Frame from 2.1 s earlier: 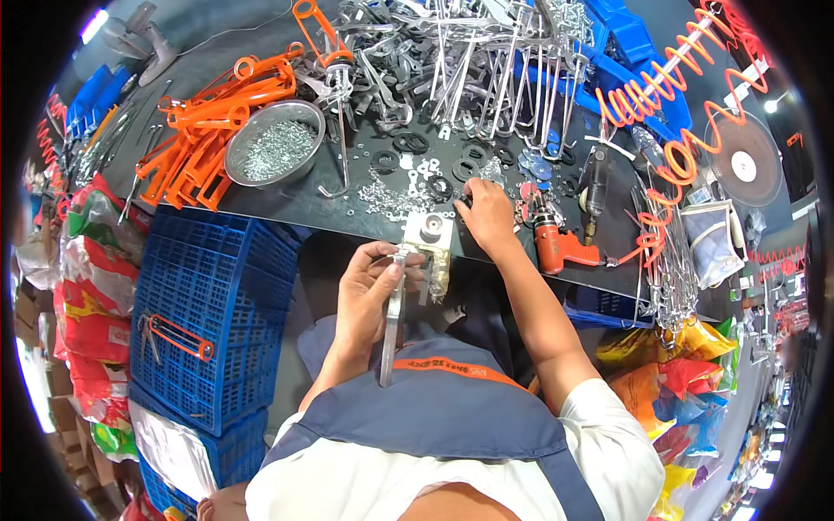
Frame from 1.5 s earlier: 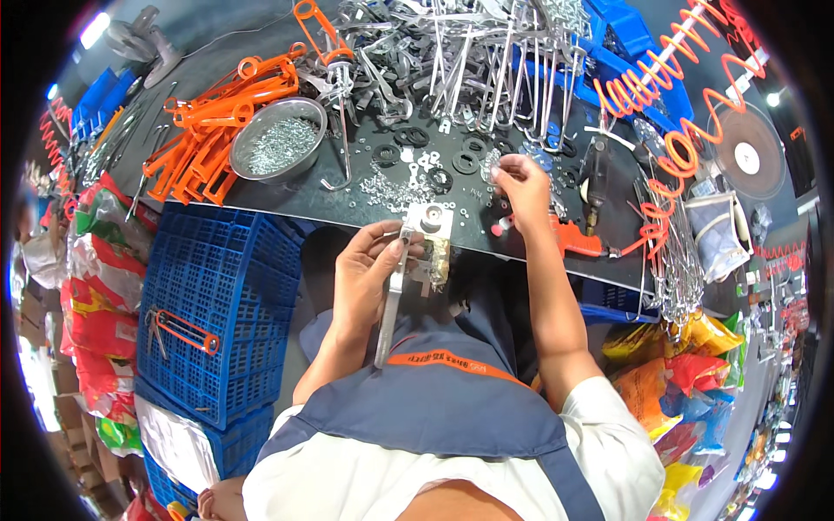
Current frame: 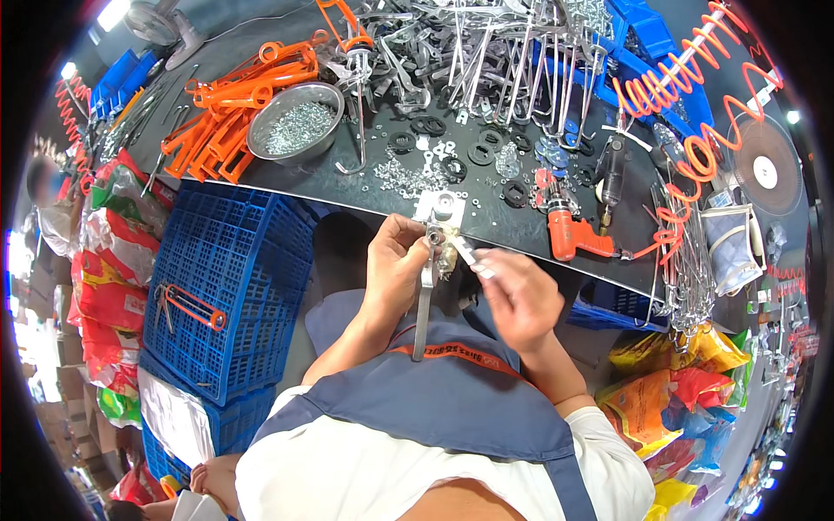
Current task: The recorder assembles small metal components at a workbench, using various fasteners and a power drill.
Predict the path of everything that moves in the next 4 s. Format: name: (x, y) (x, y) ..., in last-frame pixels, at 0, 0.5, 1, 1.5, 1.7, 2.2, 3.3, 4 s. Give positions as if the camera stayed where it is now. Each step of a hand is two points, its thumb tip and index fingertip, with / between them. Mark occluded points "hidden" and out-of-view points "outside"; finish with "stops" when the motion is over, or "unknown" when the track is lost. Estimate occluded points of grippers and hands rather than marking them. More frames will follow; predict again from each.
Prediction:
silver caulking gun handle: (429, 271) (427, 283) (370, 257) (427, 260) (432, 247) (403, 227) (405, 261) (418, 251)
hooked steel rod: hidden hidden hidden (619, 310) (527, 291) (508, 276) (472, 295) (463, 277)
flat metal release plate: (467, 254) (437, 251) (382, 222) (442, 226) hidden hidden hidden hidden
left hand: (429, 235)/(425, 232) (433, 247)/(433, 239) (367, 234)/(380, 202) (440, 248)/(443, 197) (443, 233)/(433, 186) (424, 244)/(402, 186) (415, 284)/(437, 251) (450, 264)/(461, 244)
right hand: (485, 270)/(488, 261) (445, 287)/(443, 264) (636, 282)/(661, 279) (596, 324)/(592, 314) (546, 340)/(551, 313) (565, 319)/(541, 290) (468, 260)/(456, 254) (466, 140)/(469, 134)

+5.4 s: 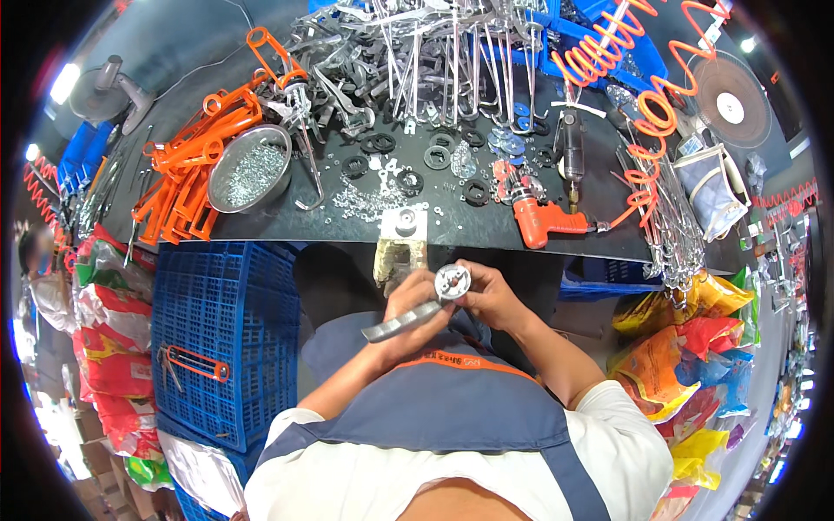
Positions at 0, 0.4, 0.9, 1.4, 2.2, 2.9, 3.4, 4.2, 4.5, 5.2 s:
silver caulking gun handle: (433, 300) (423, 310) (427, 308) (424, 301) (422, 300) (425, 300) (414, 298) (479, 296) (486, 296) (479, 8)
hooked steel rod: hidden hidden hidden (451, 305) (455, 309) hidden hidden hidden hidden (504, 68)
small coil spring: hidden hidden hidden hidden (484, 133) (469, 154) (449, 163) hidden hidden hidden
left hand: (450, 308)/(450, 300) (444, 308)/(445, 295) (435, 307)/(433, 302) (430, 302)/(430, 297) (439, 300)/(439, 295) (439, 302)/(437, 295) (436, 298)/(429, 295) (448, 296)/(464, 260) (474, 297)/(490, 268) (425, 250)/(433, 235)
right hand: (457, 297)/(450, 282) (464, 165)/(457, 162) (468, 143)/(473, 132) (455, 137)/(473, 133) (475, 137)/(480, 131) (471, 162)/(469, 158) (444, 174)/(441, 164) (475, 271)/(461, 260) (480, 280)/(467, 276) (502, 80)/(499, 88)

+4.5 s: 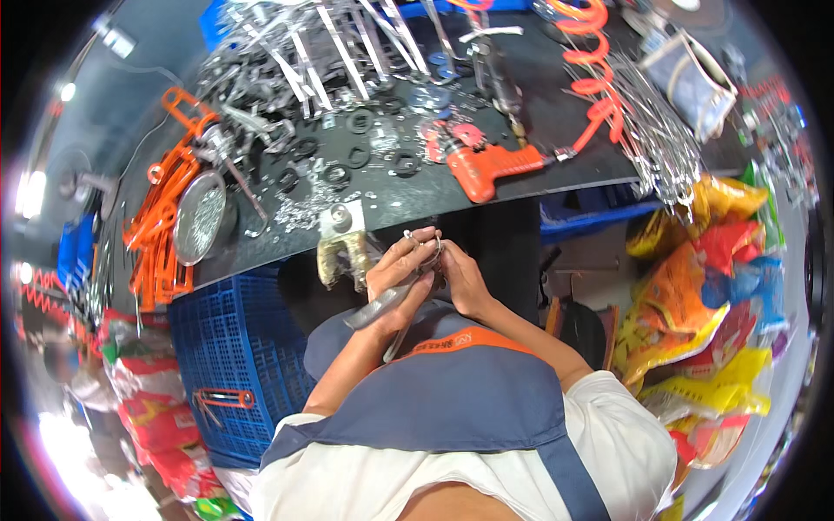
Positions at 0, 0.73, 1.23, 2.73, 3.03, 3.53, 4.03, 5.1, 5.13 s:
silver caulking gun handle: (397, 287) outside outside outside outside outside hidden hidden hidden
hooked steel rod: hidden (397, 28) (411, 50) (438, 20) (446, 16) (421, 13) hidden hidden hidden
silver caulking gun handle: hidden (262, 129) (262, 129) (262, 129) (262, 129) (262, 129) (259, 114) (306, 310) (309, 309)
left hand: (426, 277)/(431, 243) (368, 242)/(368, 225) (367, 240)/(368, 225) (367, 243)/(369, 229) (369, 241)/(370, 228) (297, 223)/(287, 208) (273, 191)/(258, 183) (328, 300)/(324, 252) (327, 302)/(321, 250)
right hand: (438, 254)/(427, 252) (404, 39)/(406, 48) (408, 56)/(417, 46) (427, 11)/outside (433, 26)/(459, 2) (395, 60)/(392, 38) (278, 142)/(288, 127) (385, 170)/(382, 163) (387, 170)/(383, 162)

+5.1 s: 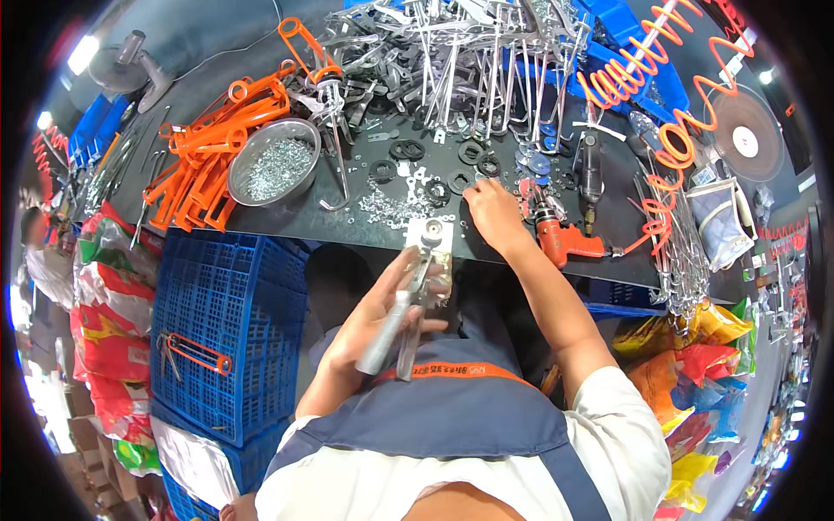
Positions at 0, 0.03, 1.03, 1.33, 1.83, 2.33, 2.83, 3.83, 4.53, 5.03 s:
silver caulking gun handle: (407, 302) (413, 303) (349, 284) (331, 299) (391, 297) (399, 302) (402, 297) (420, 291) (373, 266) (458, 270)
hooked steel rod: hidden hidden hidden hidden hidden hidden hidden (595, 332) (465, 281) (496, 281)
flat metal release plate: (383, 135) (383, 135) (383, 135) (381, 137) (429, 272) (410, 285) (402, 266) (416, 261) hidden hidden
left hand: (416, 299)/(412, 251) (416, 301)/(410, 248) (357, 263)/(352, 259) (338, 280)/(333, 278) (399, 263)/(397, 260) (403, 274)/(401, 275) (402, 296)/(386, 242) (418, 288)/(409, 236) (404, 276)/(388, 227) (415, 311)/(407, 257)
right hand: (471, 199)/(471, 191) (470, 199)/(470, 190) (397, 161)/(396, 154) (396, 138)/(398, 137) (449, 282)/(449, 272) (431, 305)/(424, 288) (427, 300)/(427, 275) (603, 321)/(597, 316) (500, 310)/(477, 288) (474, 273)/(476, 268)

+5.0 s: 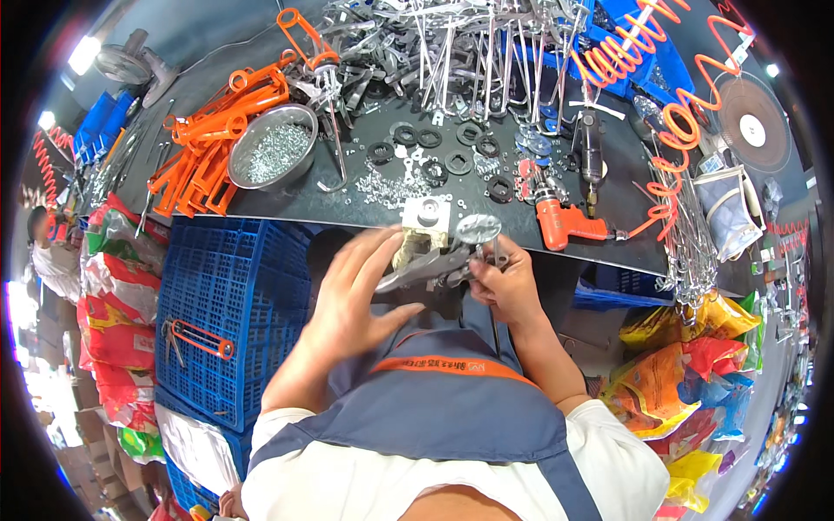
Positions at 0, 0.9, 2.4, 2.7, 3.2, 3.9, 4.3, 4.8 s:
silver caulking gun handle: (453, 253) (376, 290) (449, 287) (456, 296) (430, 287) (446, 288) stops
hooked steel rod: (495, 267) (448, 319) (496, 325) (488, 322) (478, 317) (488, 319) stops
left hand: (410, 296)/(401, 238) (407, 302)/(415, 275) (466, 307)/(466, 295) (472, 309)/(478, 296) (449, 300)/(453, 289) (469, 297)/(475, 289) stops
right hand: (473, 258)/(475, 253) (427, 168)/(436, 153) (479, 300)/(472, 280) (489, 288)/(486, 278) (490, 147)/(491, 141) (501, 146)/(508, 145) (498, 153)/(498, 151) (507, 150)/(511, 141)

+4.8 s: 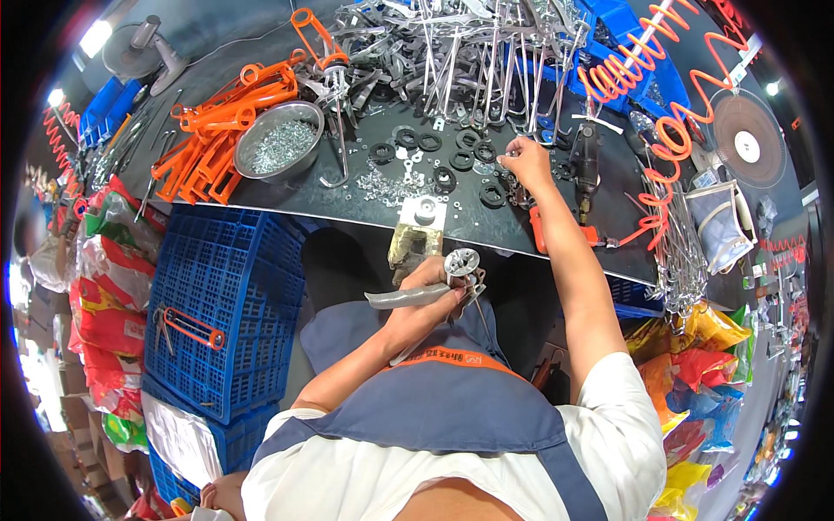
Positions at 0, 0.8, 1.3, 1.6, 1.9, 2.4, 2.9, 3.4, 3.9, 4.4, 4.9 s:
silver caulking gun handle: (440, 281) (457, 290) (448, 283) (456, 300) (404, 271) (516, 54) (528, 16) (570, 30) (560, 33) (568, 41) (589, 60)
hooked steel rod: (481, 315) (492, 320) (484, 314) (473, 299) (458, 281) (528, 124) (538, 79) (566, 93) (561, 97) (562, 104) (560, 118)
small coil spring: (509, 154) (461, 235) hidden hidden hidden hidden hidden hidden hidden hidden hidden
left hand: (462, 291)/(468, 284) (474, 300)/(474, 287) (463, 286)/(456, 226) (475, 295)/(496, 268) (416, 269)/(421, 228) (381, 206)/(365, 153) (426, 245)/(429, 226) stops
right hand: (503, 157)/(508, 148) (470, 242)/(466, 231) (508, 237)/(495, 213) (502, 270)/(475, 267) (485, 244)/(482, 232) (530, 115)/(534, 131) (529, 75)/(533, 86) (566, 76)/(564, 83) (554, 91)/(562, 94) (562, 95)/(567, 93) (556, 105)/(579, 103)

